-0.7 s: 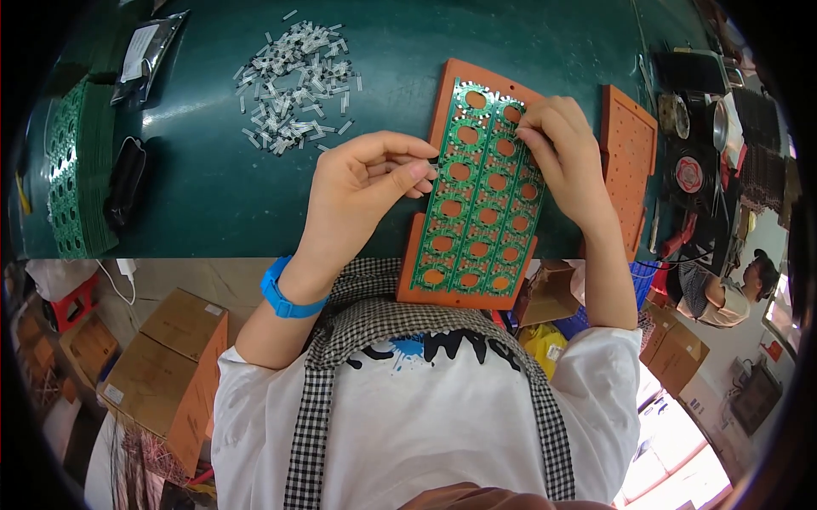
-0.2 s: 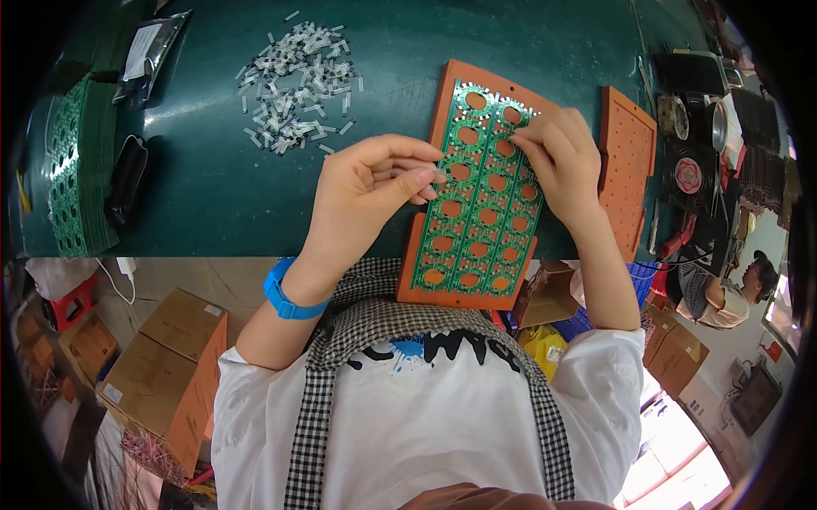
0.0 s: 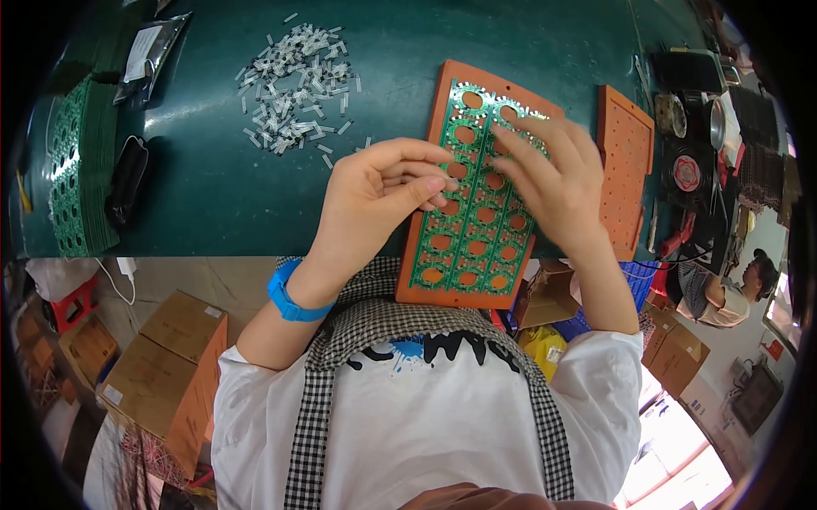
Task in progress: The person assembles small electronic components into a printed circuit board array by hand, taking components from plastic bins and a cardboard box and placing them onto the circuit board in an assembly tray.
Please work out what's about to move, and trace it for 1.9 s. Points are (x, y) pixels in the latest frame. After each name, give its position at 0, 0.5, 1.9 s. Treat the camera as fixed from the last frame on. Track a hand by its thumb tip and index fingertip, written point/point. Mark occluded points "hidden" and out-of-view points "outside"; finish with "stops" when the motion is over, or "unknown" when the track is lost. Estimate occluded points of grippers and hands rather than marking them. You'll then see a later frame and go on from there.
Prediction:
small white electronic components (handful): (451, 184) (438, 179) (460, 205)
left hand: (437, 177)/(448, 156) (424, 169)/(432, 136) (446, 205)/(476, 136)
right hand: (503, 159)/(508, 144) (536, 101)/(537, 99) (471, 215)/(471, 198)

